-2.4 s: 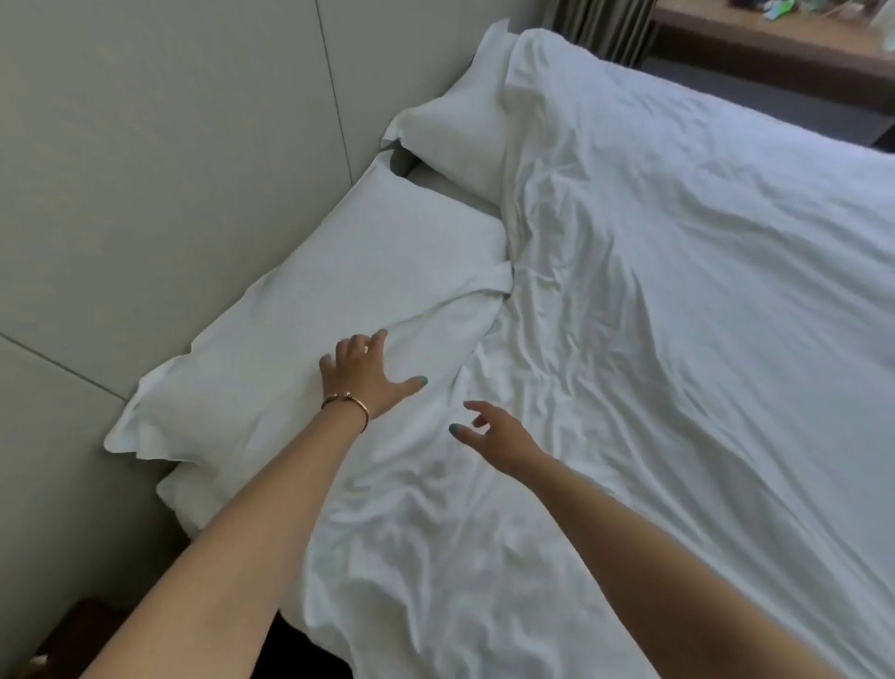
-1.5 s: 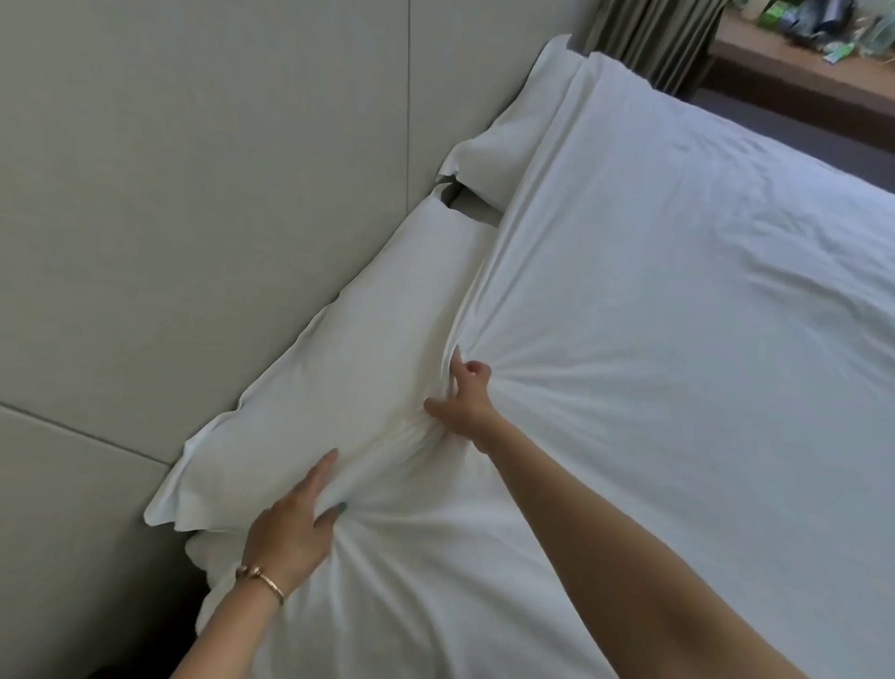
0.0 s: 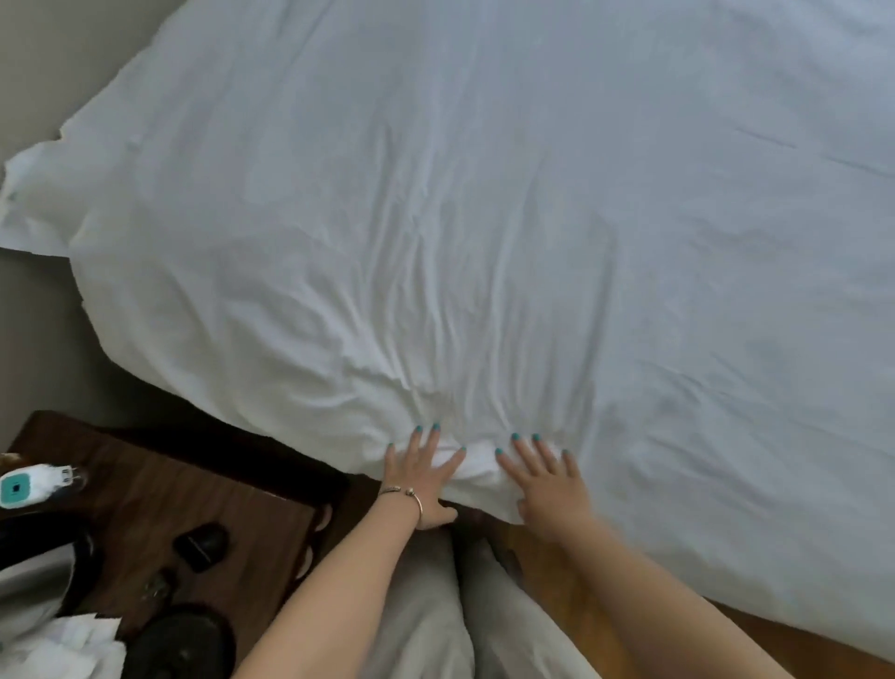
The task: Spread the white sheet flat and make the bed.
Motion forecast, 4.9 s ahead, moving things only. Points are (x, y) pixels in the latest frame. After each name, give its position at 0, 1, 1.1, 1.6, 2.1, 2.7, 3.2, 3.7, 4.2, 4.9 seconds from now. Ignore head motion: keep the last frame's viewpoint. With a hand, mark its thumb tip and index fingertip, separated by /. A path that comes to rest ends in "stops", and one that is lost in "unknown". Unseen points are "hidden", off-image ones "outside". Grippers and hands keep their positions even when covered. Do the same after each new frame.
white quilt: (517, 252) (654, 352) (670, 358) (618, 222) (618, 222) (618, 222) outside outside outside outside
left hand: (457, 508)/(463, 445) (548, 505)/(541, 496) (544, 526)/(543, 519) (633, 621)/(617, 577) outside outside outside outside outside outside
right hand: (520, 498)/(499, 452) (653, 548)/(647, 544) (658, 568)/(649, 558) (706, 635)/(702, 609) outside outside outside outside outside outside

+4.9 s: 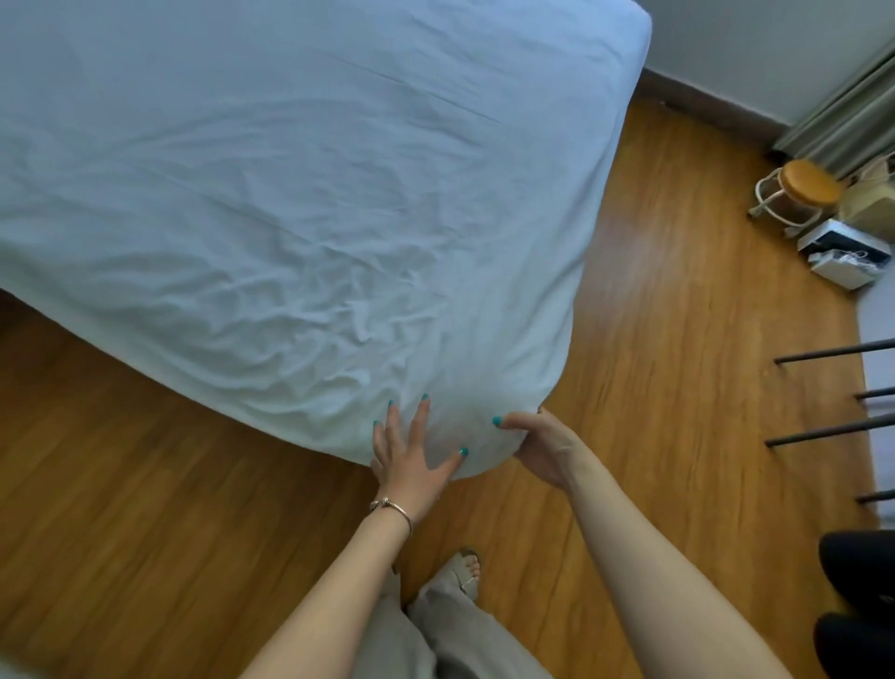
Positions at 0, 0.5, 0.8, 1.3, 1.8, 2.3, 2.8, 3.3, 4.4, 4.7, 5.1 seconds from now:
white quilt: (308, 182) (264, 136) (329, 62) (427, 18) outside (539, 44) (552, 61) (560, 48) (515, 31) (530, 56) (536, 75)
left hand: (466, 452)/(425, 394) (370, 385)/(388, 332) (468, 275)/(490, 257) (354, 189)/(347, 146) outside (543, 86)/(531, 77) (546, 68)/(534, 68) (599, 95)/(590, 87) (583, 236)/(564, 221) (589, 249)/(568, 233) (569, 246)/(538, 257)
right hand: (491, 422)/(480, 394) (488, 308)/(529, 310) (481, 315)/(493, 234) (565, 154)/(559, 138) (640, 73)/(643, 66) (596, 106)/(628, 95) (635, 156)/(636, 151) (599, 119)/(592, 111) (572, 225)/(558, 203) (592, 247)/(573, 222) (586, 197)/(569, 185)

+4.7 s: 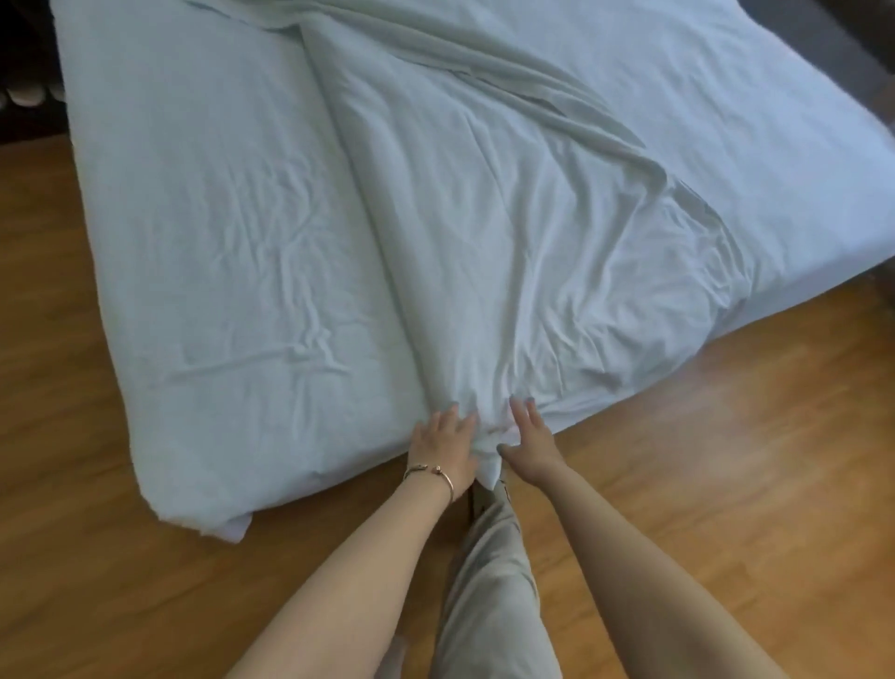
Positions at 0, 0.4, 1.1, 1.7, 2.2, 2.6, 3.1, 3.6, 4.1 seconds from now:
white quilt: (573, 168) (596, 197) (569, 241) outside stops
left hand: (473, 450)/(475, 409) (491, 422)/(441, 406) (503, 459)/(500, 426) outside outside outside outside outside outside
right hand: (500, 448)/(513, 398) (574, 381)/(561, 352) (564, 488)/(542, 457) outside/(270, 667) outside outside outside outside outside

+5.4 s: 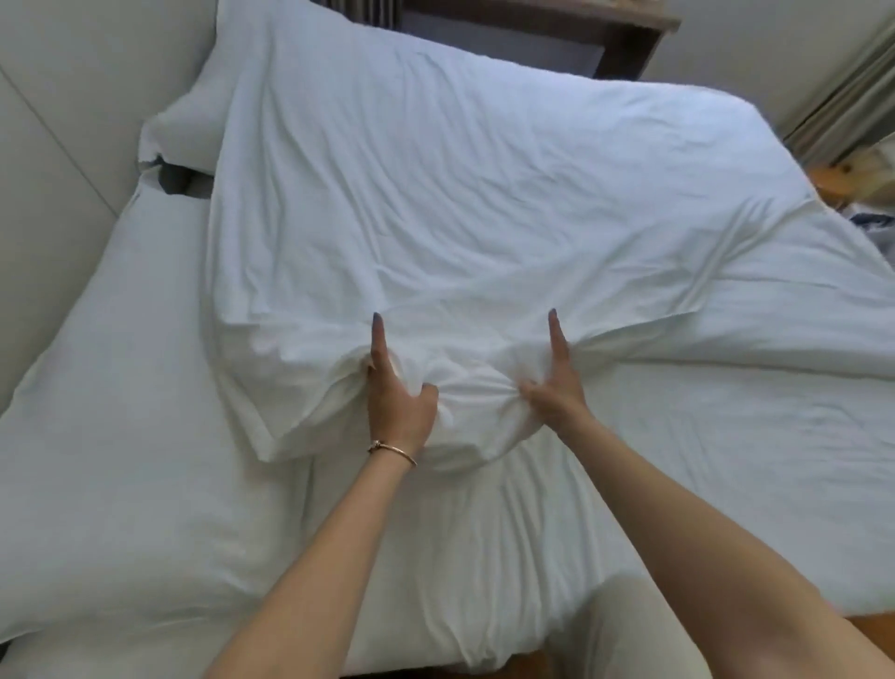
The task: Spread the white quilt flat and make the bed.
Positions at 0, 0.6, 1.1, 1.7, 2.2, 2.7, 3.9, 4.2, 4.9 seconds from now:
white quilt: (503, 238) (504, 148) (440, 83) (378, 88) (358, 106) (428, 133) (512, 140) (584, 157) (589, 170)
left hand: (424, 387)/(377, 319) (343, 14)/outside (357, 139)/(316, 103) (332, 180)/(292, 133) (333, 188)/(292, 142) (333, 209)/(320, 201) (473, 178)/(466, 176) (554, 149)/(548, 159) (547, 147)/(545, 143)
right hand: (523, 387)/(552, 312) (441, 68)/(426, 17) (398, 136)/(402, 96) (318, 99)/(318, 78) (291, 84)/(288, 69) (387, 273)/(384, 262) (526, 241)/(529, 246) (623, 178)/(622, 193) (628, 164)/(630, 164)

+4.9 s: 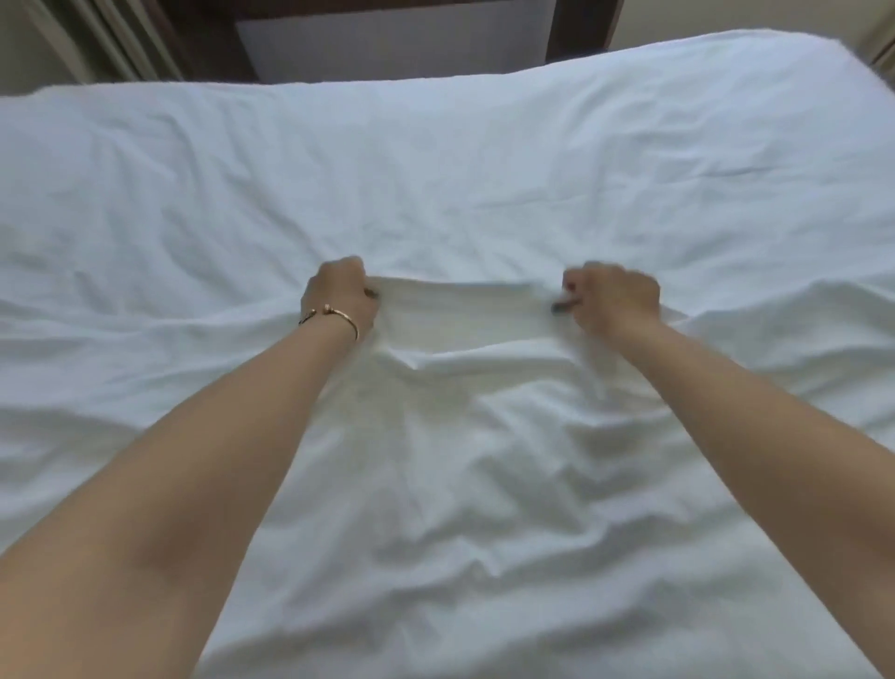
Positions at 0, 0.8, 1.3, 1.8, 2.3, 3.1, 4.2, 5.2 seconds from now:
white quilt: (461, 350) (299, 310) (216, 349) (187, 319) (158, 326) (407, 437) (772, 368) (844, 349)
left hand: (360, 302)/(355, 292) (410, 320)/(403, 307) (165, 353)/(156, 324) (163, 327)/(143, 287) (175, 332)/(150, 290) outside (807, 537)/(781, 457) (840, 496)/(762, 441)
right hand: (567, 297)/(573, 294) (465, 323)/(487, 281) (300, 327)/(281, 261) (262, 307)/(278, 267) (278, 315)/(291, 279) outside/(507, 655) (849, 617)/(875, 556) outside

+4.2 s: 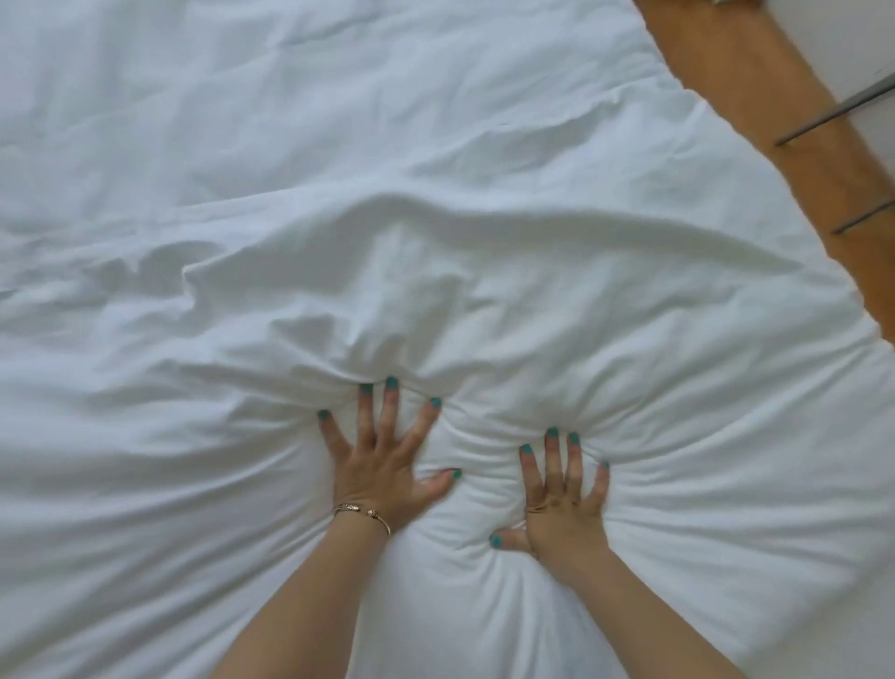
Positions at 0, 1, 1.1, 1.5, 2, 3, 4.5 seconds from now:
white quilt: (392, 308) (385, 294) (387, 291) (298, 292) (376, 218) (456, 166) (550, 103)
left hand: (450, 468)/(426, 395) (457, 431)/(401, 389) (453, 393)/(378, 375) (512, 388)/(419, 315) (485, 303)/(416, 298) (538, 126)/(504, 50) (651, 170)/(612, 137)
right hand: (482, 527)/(527, 442) (544, 534)/(522, 440) (578, 403)/(554, 359) (539, 393)/(525, 316) (555, 253)/(547, 256) (592, 83)/(596, 18) (692, 33)/(687, 35)

